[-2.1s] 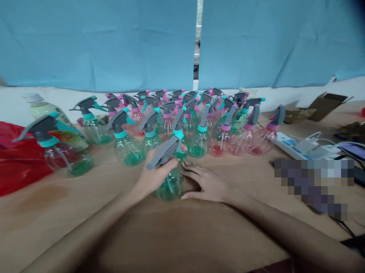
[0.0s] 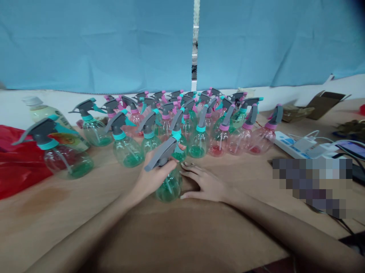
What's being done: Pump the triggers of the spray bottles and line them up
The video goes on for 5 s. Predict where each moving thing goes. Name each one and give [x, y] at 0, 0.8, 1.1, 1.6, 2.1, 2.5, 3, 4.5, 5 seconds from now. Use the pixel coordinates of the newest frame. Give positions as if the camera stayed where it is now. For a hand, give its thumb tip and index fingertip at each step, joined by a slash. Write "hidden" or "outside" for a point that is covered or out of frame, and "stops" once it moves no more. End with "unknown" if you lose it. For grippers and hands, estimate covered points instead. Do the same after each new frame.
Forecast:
left hand: [175, 160]/[184, 156] [173, 160]/[181, 152] [172, 161]/[181, 154] [174, 161]/[183, 153] [177, 158]/[181, 158] [177, 158]/[183, 157] [176, 159]/[182, 147] [172, 159]/[174, 162] [172, 160]/[180, 156]

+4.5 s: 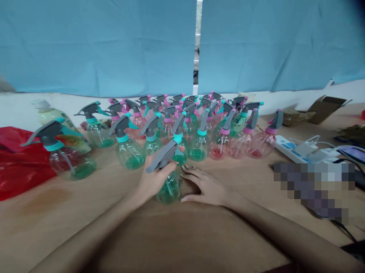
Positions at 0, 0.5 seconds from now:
left hand: [174, 162]/[176, 165] [174, 163]/[182, 159]

